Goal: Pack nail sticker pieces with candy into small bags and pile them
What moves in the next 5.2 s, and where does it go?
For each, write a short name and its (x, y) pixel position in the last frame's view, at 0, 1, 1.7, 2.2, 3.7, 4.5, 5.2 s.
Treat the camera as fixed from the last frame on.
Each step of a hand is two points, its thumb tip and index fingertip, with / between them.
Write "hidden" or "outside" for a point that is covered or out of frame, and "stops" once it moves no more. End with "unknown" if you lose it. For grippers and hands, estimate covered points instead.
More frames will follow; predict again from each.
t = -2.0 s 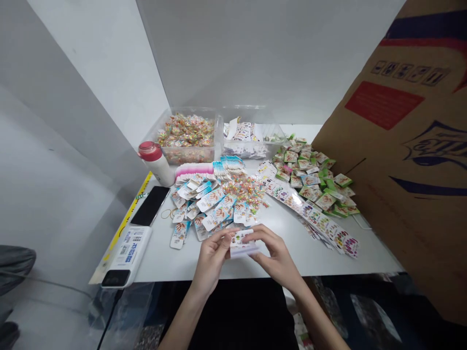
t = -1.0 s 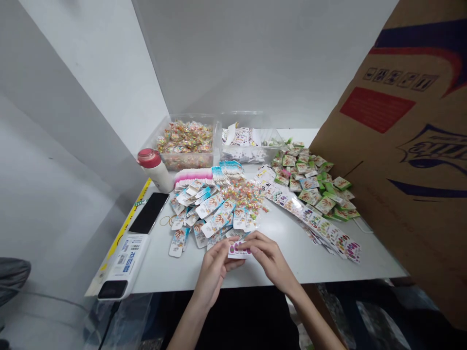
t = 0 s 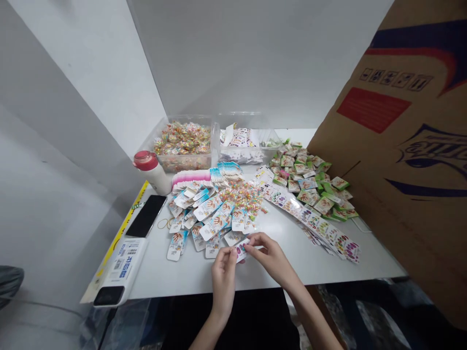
nail sticker strip: (240, 251) (233, 244) (247, 239) (242, 245) hidden hidden hidden
small blue and white bag: (215, 223) (227, 235) (236, 253) (242, 261) (245, 273) (246, 276) (245, 282)
left hand: (235, 250)/(239, 251) (223, 250)/(225, 236) (231, 252)/(231, 239) (241, 255)/(239, 244) (243, 261)/(237, 249) (245, 268)/(248, 265) (245, 265)/(246, 263)
right hand: (245, 246)/(249, 248) (238, 239)/(235, 234) (257, 236)/(256, 228) (243, 249)/(243, 249) (246, 257)/(250, 261) (251, 262)/(250, 260) (254, 271)/(249, 266)

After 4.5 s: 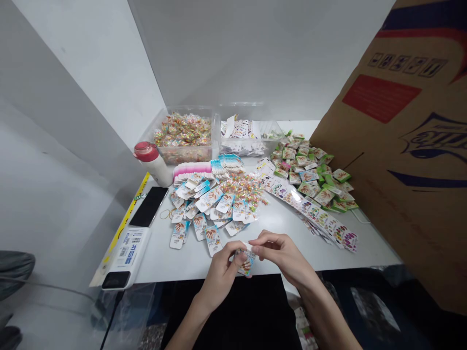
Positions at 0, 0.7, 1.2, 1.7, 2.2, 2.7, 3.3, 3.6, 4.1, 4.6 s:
nail sticker strip: hidden hidden hidden (310, 210) (305, 207) (280, 210) (250, 280) (261, 287) (253, 238) (250, 219)
small blue and white bag: (246, 261) (245, 266) (246, 265) (288, 197) (310, 177) stops
left hand: (245, 255)/(248, 252) (246, 252)/(246, 250) (247, 250)/(250, 250) (250, 250)/(239, 226) (247, 248)/(245, 236) (269, 253)/(247, 217) (250, 237)/(250, 237) (235, 230)/(249, 228) (244, 238)/(247, 231) (241, 237)/(245, 227)
right hand: (251, 249)/(250, 247) (254, 257)/(249, 253) (255, 259)/(254, 258) (294, 197)/(295, 192) (297, 205)/(301, 201) (288, 209)/(289, 201) (255, 233)/(253, 226) (263, 234)/(255, 236) (257, 244)/(252, 237) (251, 236)/(248, 226)

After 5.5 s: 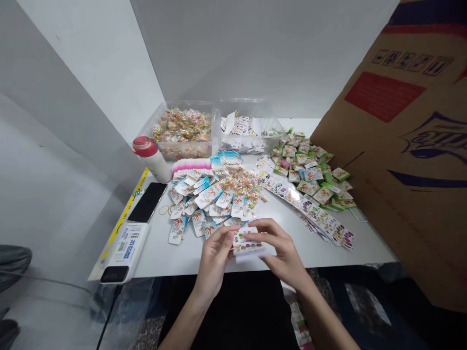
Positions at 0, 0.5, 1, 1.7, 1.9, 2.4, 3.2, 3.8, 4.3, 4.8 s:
nail sticker strip: (248, 243) (242, 234) (242, 241) (238, 232) (238, 238) (247, 241) (250, 239) (249, 237) (249, 241) hidden
small blue and white bag: (209, 229) (209, 229) (209, 229) (209, 229) (209, 229) (212, 232) (245, 245) (247, 249) (247, 253) (244, 254)
small wrapped candy: hidden hidden (255, 198) (244, 231) hidden hidden hidden hidden hidden hidden
left hand: (234, 232)/(239, 229) (236, 233)/(235, 221) (239, 239)/(238, 230) (234, 233)/(232, 229) (238, 236)/(237, 231) (222, 249)/(236, 238) (245, 244)/(248, 249) (246, 243)/(250, 242) (245, 248)/(242, 241) (245, 247)/(244, 242)
right hand: (252, 247)/(244, 239) (252, 235)/(243, 232) (258, 201)/(253, 198) (246, 233)/(245, 229) (243, 238)/(240, 232) (248, 244)/(250, 240) (254, 232)/(246, 224) (250, 237)/(245, 236) (254, 239)/(247, 238) (249, 240)/(249, 243)

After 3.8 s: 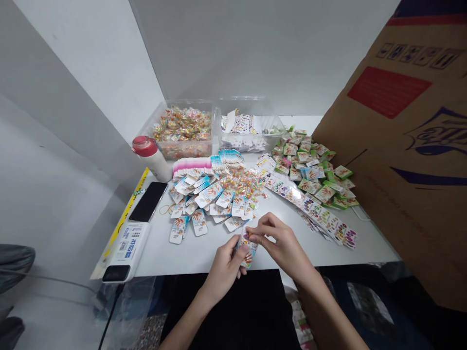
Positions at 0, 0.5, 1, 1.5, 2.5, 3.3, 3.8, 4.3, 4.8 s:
nail sticker strip: hidden hidden (307, 207) (307, 207) (304, 203) (257, 236) (239, 279) (241, 215) (240, 253)
small blue and white bag: (247, 250) (246, 254) (243, 254) (242, 256) (313, 173) stops
left hand: (247, 242)/(250, 241) (245, 248)/(242, 241) (245, 246)/(244, 242) (242, 245)/(238, 239) (243, 240)/(242, 229) (253, 242)/(251, 235) (234, 227)/(241, 225) (241, 235)/(246, 230) (230, 228)/(233, 220)
right hand: (250, 237)/(245, 236) (254, 239)/(247, 238) (249, 239)/(249, 242) (248, 248)/(247, 247) (300, 197)/(302, 197) (259, 234)/(259, 235) (258, 239)/(242, 236) (246, 232)/(251, 208) (249, 253)/(238, 236)

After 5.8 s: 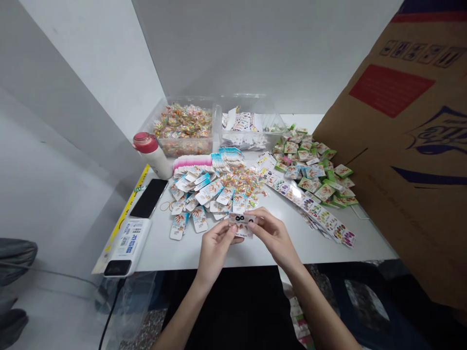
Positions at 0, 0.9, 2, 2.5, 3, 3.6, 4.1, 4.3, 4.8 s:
nail sticker strip: (242, 223) (240, 234) (265, 211) (259, 220) (247, 225) (248, 230) hidden hidden hidden
small blue and white bag: (239, 202) (239, 202) (244, 202) (246, 233) (246, 239) (245, 242) (243, 246) stops
left hand: (238, 227)/(239, 219) (236, 231)/(236, 229) (241, 204)/(253, 197) (249, 227)/(247, 238) (250, 233)/(254, 232) (246, 240)/(243, 234) (249, 243)/(247, 242) (250, 244)/(243, 239) (247, 242)/(242, 241)
right hand: (250, 224)/(245, 216) (270, 195)/(270, 194) (269, 212)/(268, 211) (263, 216)/(264, 211) (250, 228)/(243, 231) (255, 231)/(246, 223) (251, 236)/(252, 241) (247, 239)/(253, 241) (250, 249)/(246, 246)

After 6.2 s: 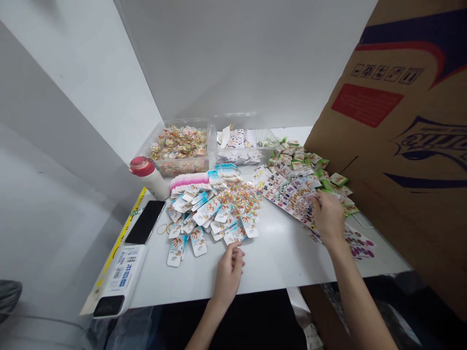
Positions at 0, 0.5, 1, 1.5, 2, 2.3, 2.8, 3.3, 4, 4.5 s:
nail sticker strip: (306, 206) (260, 273) (250, 296) (247, 239) (244, 240) (241, 270) (244, 246) (238, 257) (242, 256) (233, 249)
left hand: (240, 251)/(243, 246) (256, 252)/(252, 234) (239, 243)/(238, 243) (237, 245)/(240, 241) (238, 244)/(241, 237) (227, 242)/(235, 234) (243, 254)/(248, 244) (226, 246)/(237, 240) (239, 249)/(240, 249) (229, 247)/(230, 245)
right hand: (313, 197)/(312, 197) (260, 253)/(256, 231) (256, 247)/(242, 241) (250, 252)/(245, 251) (252, 247)/(243, 241) (256, 265)/(241, 250) (249, 252)/(248, 225) (250, 257)/(238, 259) (253, 206)/(251, 203) (257, 204)/(254, 205)

